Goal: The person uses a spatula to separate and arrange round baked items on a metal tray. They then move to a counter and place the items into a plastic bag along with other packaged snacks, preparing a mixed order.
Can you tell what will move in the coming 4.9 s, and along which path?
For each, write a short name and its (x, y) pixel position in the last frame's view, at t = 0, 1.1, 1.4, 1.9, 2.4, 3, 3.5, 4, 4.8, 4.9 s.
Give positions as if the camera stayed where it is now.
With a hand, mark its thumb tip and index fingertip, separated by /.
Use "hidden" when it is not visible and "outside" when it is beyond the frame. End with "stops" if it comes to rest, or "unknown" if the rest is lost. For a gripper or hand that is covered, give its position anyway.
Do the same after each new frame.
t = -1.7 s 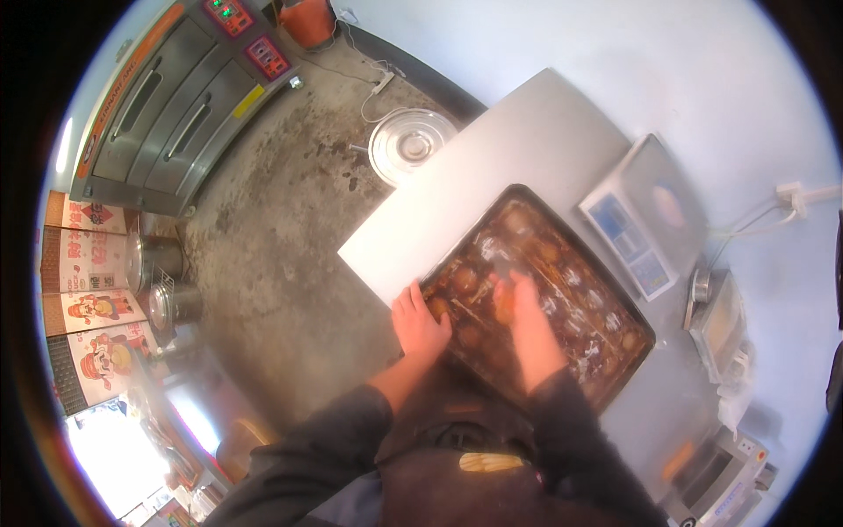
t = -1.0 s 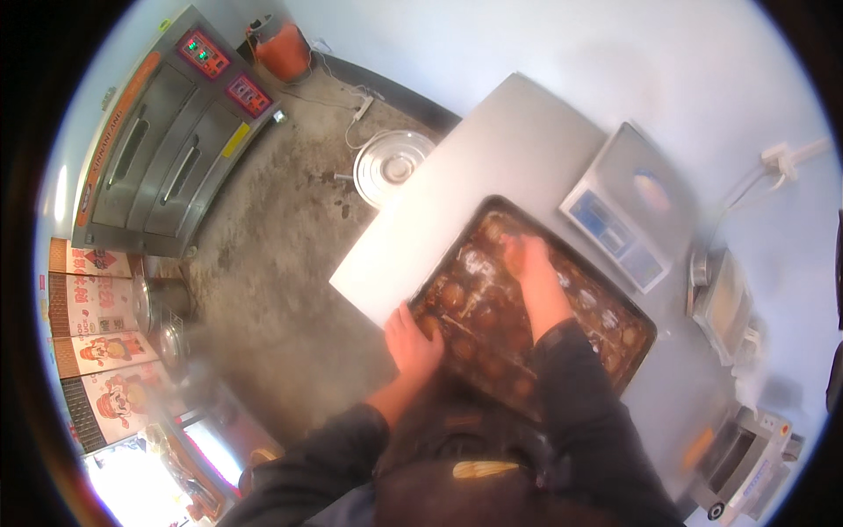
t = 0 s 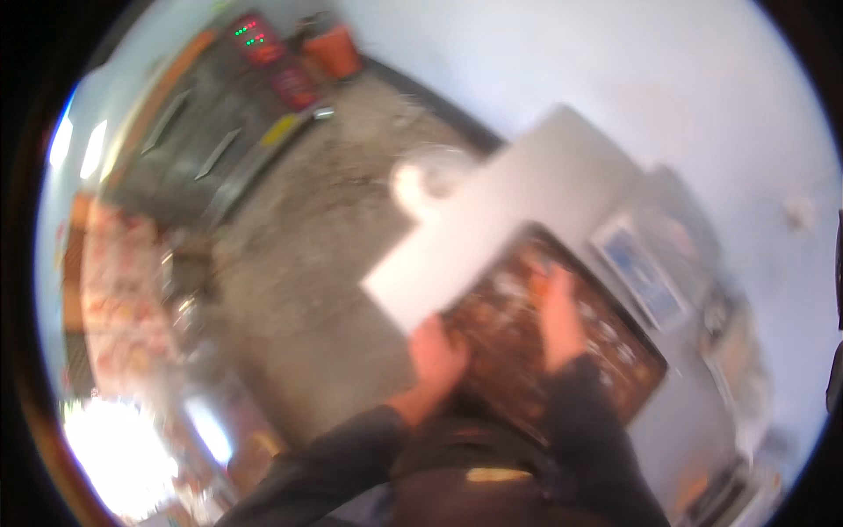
orange-handled metal spatula: (539, 278) hidden hidden (586, 427) (589, 443) (589, 443) hidden hidden hidden hidden
dark metal baking tray: (548, 332) (507, 288) (543, 345) (555, 362) (564, 390) (564, 390) (564, 390) hidden hidden hidden
left hand: (463, 333)/(447, 315) (481, 341)/(453, 314) (458, 338)/(447, 324) (455, 366)/(424, 338) (446, 512)/(416, 508) outside outside outside outside outside
right hand: (563, 262)/(556, 262) (512, 254)/(503, 261) (577, 293)/(565, 297) (581, 413)/(572, 417) (551, 490)/(558, 471) outside outside outside outside outside

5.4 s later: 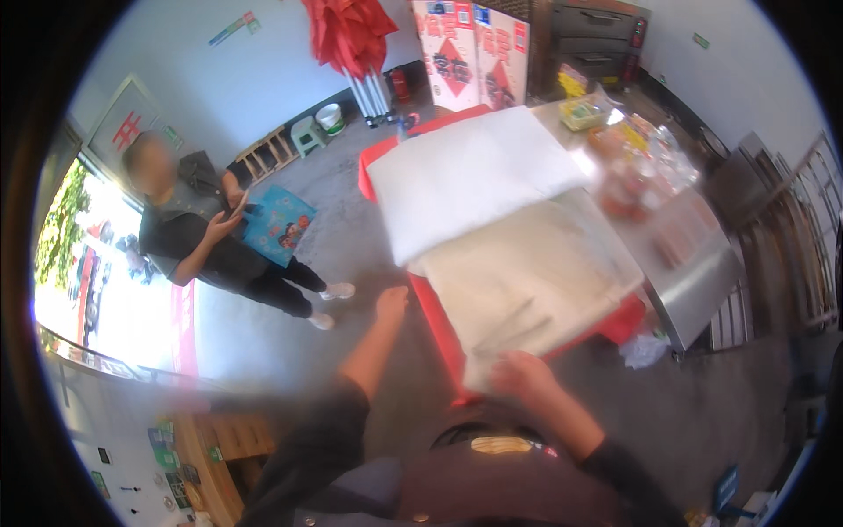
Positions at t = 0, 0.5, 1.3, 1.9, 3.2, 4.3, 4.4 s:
white quilted cover: (472, 179) (465, 181) (541, 138) stops
beige cover cloth: hidden hidden (437, 201) (457, 187) (508, 144) (495, 152) (495, 152)
left hand: (407, 288)/(406, 289) (395, 218)/(406, 223) (417, 181)/(406, 172) (427, 168)/(426, 171) (486, 152)/(486, 171) (490, 173)/(487, 187) (478, 174)/(479, 184)
right hand: (509, 353)/(496, 355) (420, 263)/(413, 268) (434, 238)/(450, 226) (498, 178)/(498, 184) (543, 142)/(568, 146) (464, 212)/(471, 203) (467, 214)/(472, 206)

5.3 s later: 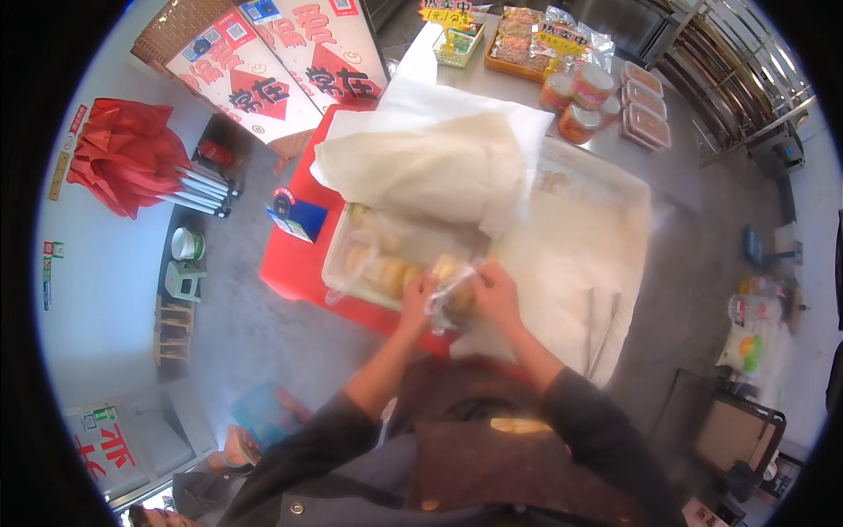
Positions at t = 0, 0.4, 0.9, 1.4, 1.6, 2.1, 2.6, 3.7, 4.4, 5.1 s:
beige cover cloth: (569, 270) (569, 270) (569, 270) (569, 270) (550, 284) (558, 289) (552, 251) (565, 238) stops
metal tongs: (601, 332) (601, 332) (601, 332) (601, 325) (614, 327) (640, 289) (655, 243) (629, 275) (617, 273) hidden
clear bag of round pastries: hidden hidden (455, 251) (452, 255) (452, 255) (452, 255) (452, 255) (452, 255) (452, 255) (430, 245)
left hand: (432, 275)/(435, 287) (461, 301)/(454, 281) (428, 251)/(430, 236) (456, 351)/(426, 338) (452, 344)/(434, 340) (441, 317)/(433, 323) (450, 213)/(447, 217) (532, 355)/(530, 333) (423, 257)/(405, 246) (423, 271)/(417, 259)
right hand: (471, 275)/(472, 271) (460, 288)/(458, 282) (466, 280)/(462, 269) (590, 361)/(605, 347) (600, 358)/(608, 353) (624, 326)/(625, 326) (650, 240)/(649, 245) (620, 302)/(633, 287) (618, 291)/(628, 278) (451, 230)/(455, 233)

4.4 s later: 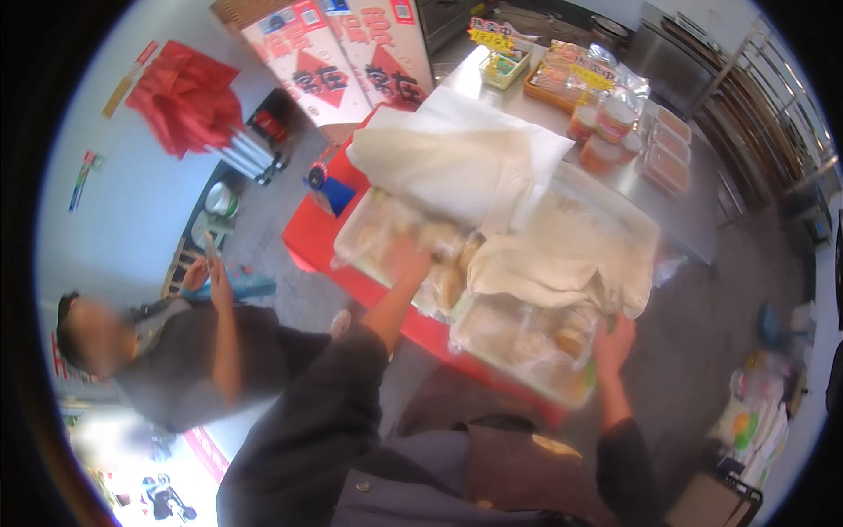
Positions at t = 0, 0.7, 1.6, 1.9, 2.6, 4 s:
clear bag of round pastries: (448, 246) (432, 237) (429, 241) (428, 240) (407, 271) (380, 266)
left hand: (425, 250)/(412, 237) (421, 261)/(419, 250) (377, 225)/(381, 222) (431, 201)/(436, 188) (351, 222)/(373, 209) (345, 286)/(337, 273)
right hand: (605, 321)/(618, 309) (457, 232)/(461, 236) (488, 232)/(482, 237) (439, 200)/(434, 192) (451, 335)/(449, 319) (392, 271)/(405, 259)

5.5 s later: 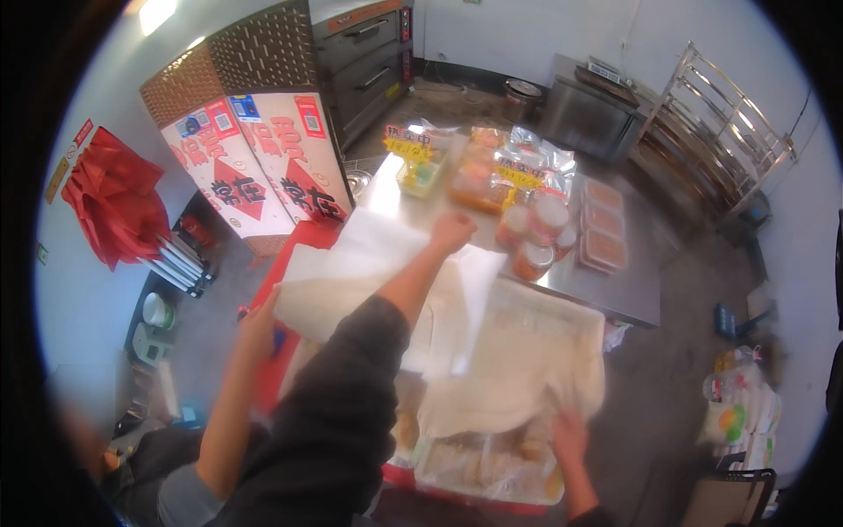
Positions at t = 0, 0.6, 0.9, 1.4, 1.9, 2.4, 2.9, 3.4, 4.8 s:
metal tongs: (564, 399) (560, 429) (560, 429) (557, 430) (558, 434) (559, 433) (570, 432) (565, 428) hidden
silver packet of peanuts: (511, 191) (511, 191) (511, 191) (511, 191) (512, 182) (516, 175) (471, 152) (457, 247) (391, 441)
left hand: (472, 225)/(468, 226) (454, 188)/(444, 191) (454, 189)/(444, 189) (475, 178)/(468, 174) (490, 186)/(483, 182) (504, 191)/(495, 184) (465, 167)/(454, 160) (428, 251)/(441, 254) (379, 434)/(383, 433)
right hand: (556, 422)/(564, 412) (562, 462)/(578, 461) (560, 460)/(574, 459) (557, 461)/(574, 458) (555, 466)/(572, 464) (557, 464)/(577, 463) (560, 464)/(575, 461) (556, 449)/(572, 443) (565, 487)/(579, 476)

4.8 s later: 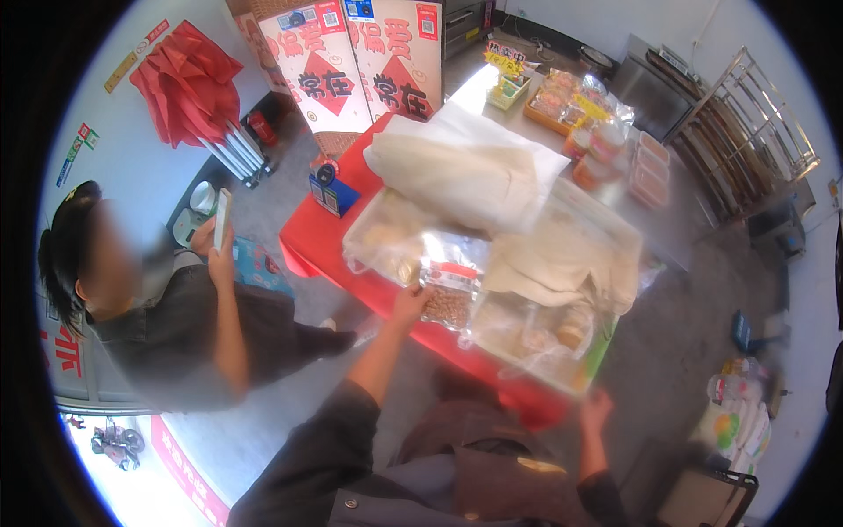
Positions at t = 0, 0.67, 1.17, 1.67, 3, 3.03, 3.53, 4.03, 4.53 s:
silver packet of peanuts: (450, 281) (465, 300) (453, 281) (446, 291) stops
empty clear plastic bag: hidden hidden hidden hidden hidden hidden (580, 330) (643, 367) (495, 373)
left hand: (433, 286)/(435, 290) (438, 300)/(439, 303) (431, 285)/(418, 281) (420, 294)/(406, 294) (485, 442)/(484, 450) (486, 443)/(484, 451) (477, 455)/(479, 465) (567, 411)/(564, 406) (494, 382)/(487, 371)
right hand: (585, 396)/(598, 389) (585, 397)/(590, 388) (550, 363)/(553, 352) (503, 361)/(507, 353) (558, 299)/(556, 299) (557, 299)/(556, 299) (586, 346)/(587, 348) (639, 384)/(627, 373) (520, 396)/(512, 381)

